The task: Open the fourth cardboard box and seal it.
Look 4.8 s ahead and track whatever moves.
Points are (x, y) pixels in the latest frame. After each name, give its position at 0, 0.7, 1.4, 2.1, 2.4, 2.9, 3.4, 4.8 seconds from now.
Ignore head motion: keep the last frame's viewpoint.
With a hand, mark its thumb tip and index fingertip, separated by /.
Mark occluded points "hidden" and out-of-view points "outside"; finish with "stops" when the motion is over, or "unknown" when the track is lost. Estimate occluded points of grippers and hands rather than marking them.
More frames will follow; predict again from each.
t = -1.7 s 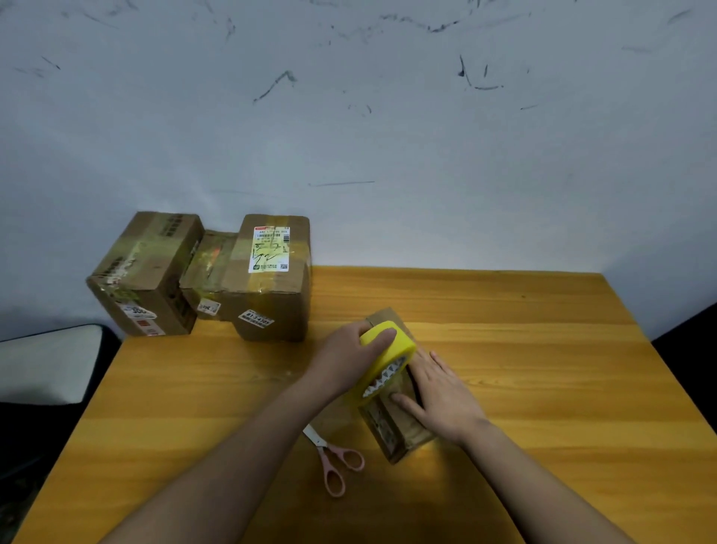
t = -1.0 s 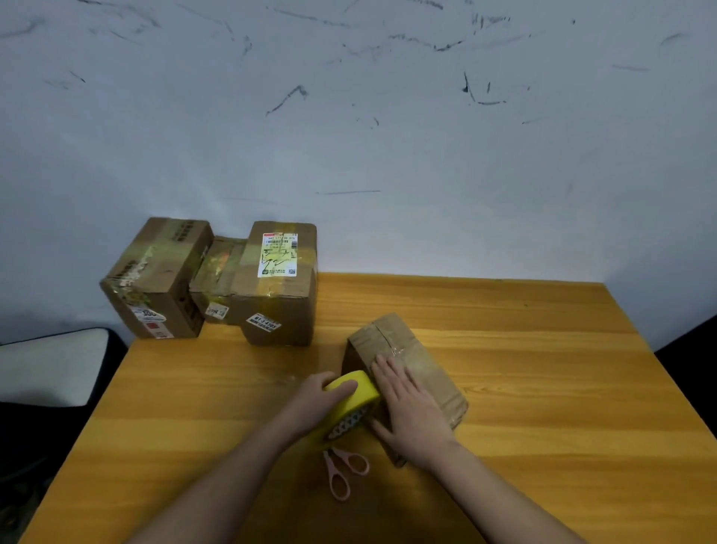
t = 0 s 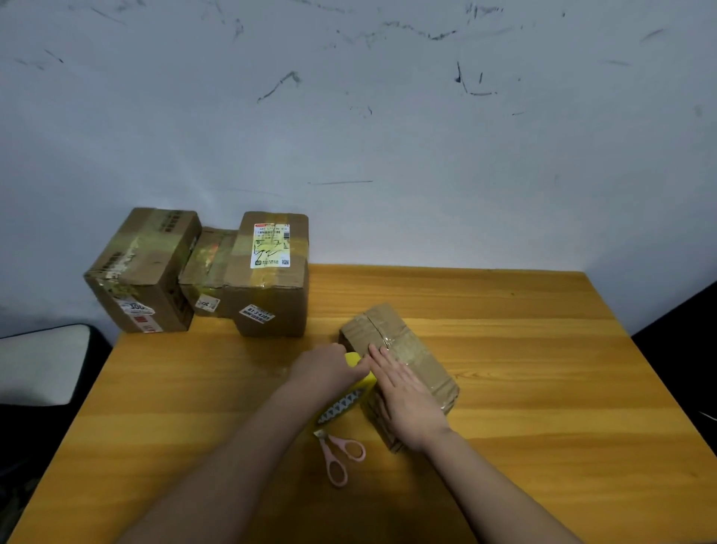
small taped cardboard box: (399, 372) (399, 373) (389, 381) (401, 383) (402, 383) (396, 383) (407, 386) (395, 380)
yellow tape roll: (345, 390) (314, 439) (332, 398) (411, 351) (404, 355) (399, 362) (385, 362) (347, 384)
left hand: (368, 353)/(340, 363) (345, 400)/(322, 402) (354, 368)/(324, 354) (425, 343)/(408, 318) (416, 340)/(394, 325) (425, 343)/(391, 336) (399, 321)/(374, 323) (376, 353)/(342, 360)
right hand: (381, 391)/(365, 347) (365, 363)/(370, 340) (380, 345)/(408, 325) (426, 366)/(428, 335) (417, 379)/(417, 362) (394, 403)/(405, 365) (378, 389)/(398, 375) (377, 397)/(387, 348)

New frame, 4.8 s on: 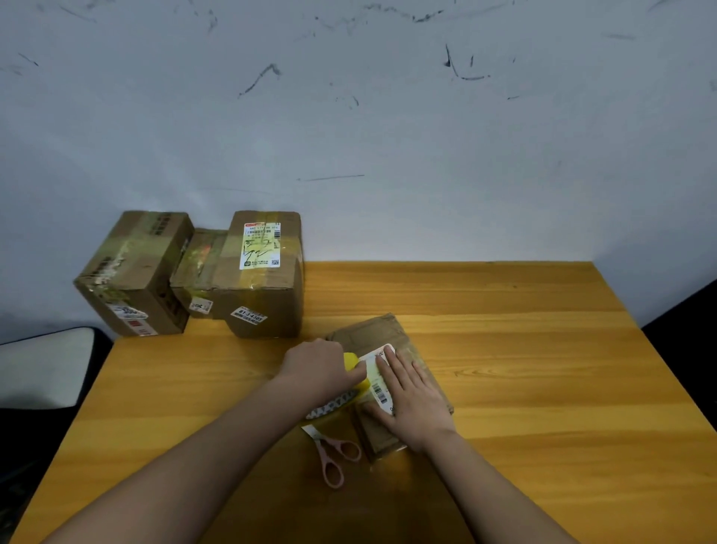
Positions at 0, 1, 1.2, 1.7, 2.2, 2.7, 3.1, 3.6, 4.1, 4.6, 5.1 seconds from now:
small taped cardboard box: (387, 382) (387, 383) (385, 381) (381, 383) (380, 384) (408, 381) (414, 384) (409, 372) (398, 372) (394, 359) (405, 349)
yellow tape roll: (336, 388) (300, 427) (300, 426) (300, 425) (332, 383) (405, 347) (416, 345) (357, 377) (342, 403) (356, 417) (366, 414)
left hand: (365, 356)/(331, 363) (326, 395)/(299, 403) (325, 396)/(300, 403) (328, 422)/(303, 411) (360, 376)/(346, 336) (409, 354)/(395, 308) (425, 349)/(421, 296) (391, 368)/(399, 327) (364, 397)/(370, 359) (385, 404)/(378, 367) (371, 380)/(363, 381)
right hand: (366, 401)/(380, 348) (355, 364)/(385, 334) (353, 369)/(385, 336) (331, 384)/(366, 341) (370, 339)/(385, 329) (438, 352)/(430, 324) (423, 386)/(430, 345) (424, 377)/(434, 333) (414, 350)/(425, 335) (389, 342)/(411, 303) (388, 363)/(407, 329)

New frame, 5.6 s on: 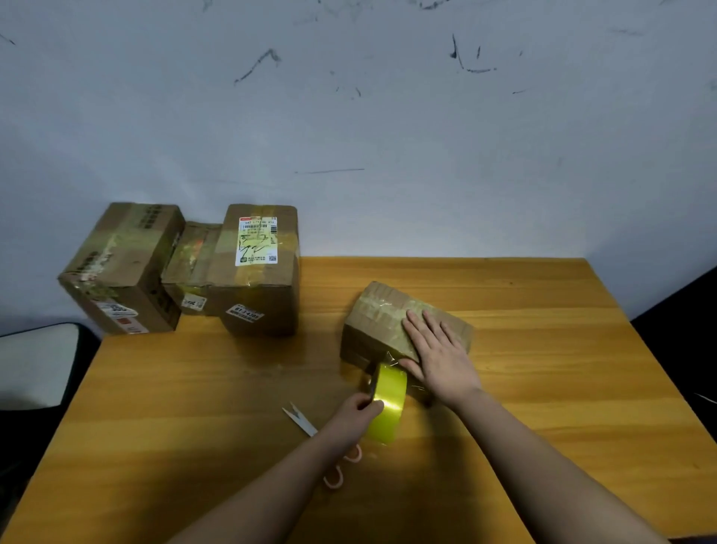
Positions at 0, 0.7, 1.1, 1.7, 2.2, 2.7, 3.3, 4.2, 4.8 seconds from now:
yellow tape roll: (385, 403) (378, 404) (378, 404) (378, 404) (381, 404) (380, 407) (379, 407) (360, 413) (305, 408)
pink-handled scissors: (324, 445) (324, 445) (316, 447) (396, 440) (454, 415) (430, 400) (431, 398) (421, 396) (385, 415)
left hand: (382, 397)/(378, 396) (316, 410)/(320, 407) (281, 443)/(284, 445) (328, 402)/(328, 406) (378, 383)/(369, 379) (381, 387)/(369, 382) (380, 389)/(367, 384) (363, 390)/(349, 389) (306, 391)/(298, 387)
right hand: (400, 359)/(409, 331) (341, 439)/(335, 430) (339, 453)/(339, 431) (397, 469)/(416, 461) (454, 436)/(481, 427) (431, 415)/(448, 414) (439, 418)/(457, 411) (426, 415)/(449, 411) (392, 437)/(407, 431)

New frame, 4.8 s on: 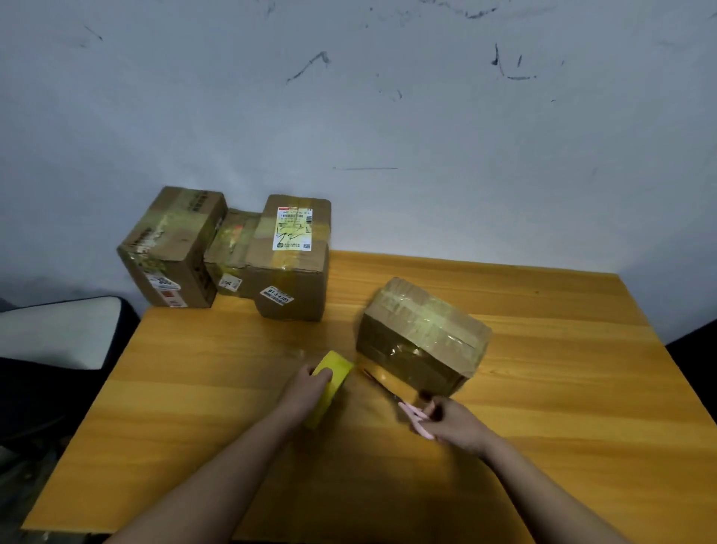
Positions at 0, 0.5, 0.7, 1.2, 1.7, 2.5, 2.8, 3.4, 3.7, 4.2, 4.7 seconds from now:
small taped cardboard box: (422, 338) (422, 338) (422, 338) (422, 338) (427, 339) (423, 336) (422, 337) (424, 335) (426, 341) (413, 355) (409, 356)
yellow tape roll: (326, 388) (237, 416) (231, 424) stops
pink-handled scissors: (402, 404) (318, 424) (302, 429) (313, 437) stops
left hand: (329, 371)/(321, 369) (247, 438)/(247, 407) (234, 448)/(239, 421) (346, 377)/(345, 339) (414, 349)/(414, 301) (404, 366)/(407, 314) (398, 367)/(407, 320) (409, 342)/(418, 304) (405, 352)/(417, 310) (391, 373)/(391, 318) (378, 320)/(358, 318)
right hand: (408, 424)/(422, 421) (330, 430)/(338, 409) (313, 439)/(326, 415) (395, 367)/(399, 353) (429, 356)/(427, 327) (419, 367)/(431, 320) (421, 367)/(431, 321) (401, 366)/(428, 326) (429, 369)/(432, 325) (416, 379)/(453, 337) (457, 343)/(467, 347)

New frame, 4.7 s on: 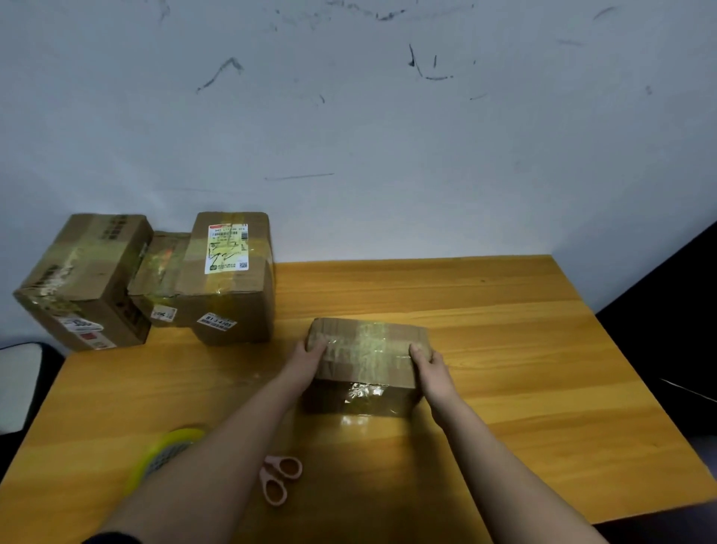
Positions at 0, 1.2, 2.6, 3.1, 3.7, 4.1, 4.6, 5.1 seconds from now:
left hand: (327, 334)/(308, 333) (366, 320)/(356, 336) (335, 306)/(331, 325) (315, 320)/(334, 340) (299, 378)/(318, 393) (355, 363)/(353, 369) (351, 350)/(355, 365) (346, 343)/(366, 368)
right hand: (409, 346)/(420, 347) (374, 329)/(376, 339) (402, 318)/(406, 334) (430, 333)/(400, 343) (396, 347)/(398, 338) (385, 380)/(397, 376) (373, 381)/(381, 371) (373, 382)/(380, 376)

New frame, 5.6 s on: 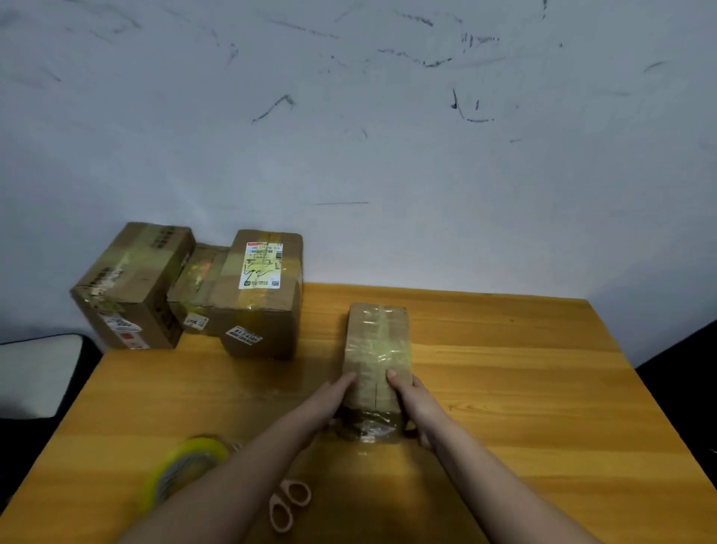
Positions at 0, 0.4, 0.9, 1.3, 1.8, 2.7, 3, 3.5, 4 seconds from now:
small taped cardboard box: (375, 368) (338, 304) (327, 294) stops
yellow tape roll: (188, 482) (188, 482) (188, 482) (188, 482) (188, 482) (255, 446) (364, 389) (388, 332) (385, 325)
pink-handled scissors: (279, 494) (279, 494) (279, 494) (279, 494) (279, 494) (338, 436) (428, 388) (433, 342) (427, 341)
left hand: (355, 370)/(351, 381) (301, 308)/(299, 291) (294, 314)/(284, 276) (289, 308)/(286, 276) (264, 377)/(266, 355) (255, 482)/(267, 444) (355, 402)/(362, 393) (383, 340)/(390, 332) (384, 338)/(389, 326)
right hand: (388, 372)/(384, 376) (347, 300)/(346, 308) (336, 295)/(351, 301) (328, 303)/(348, 306) (306, 386)/(308, 385) (333, 468)/(352, 437) (421, 411)/(442, 399) (433, 352)/(448, 337) (426, 352)/(439, 333)

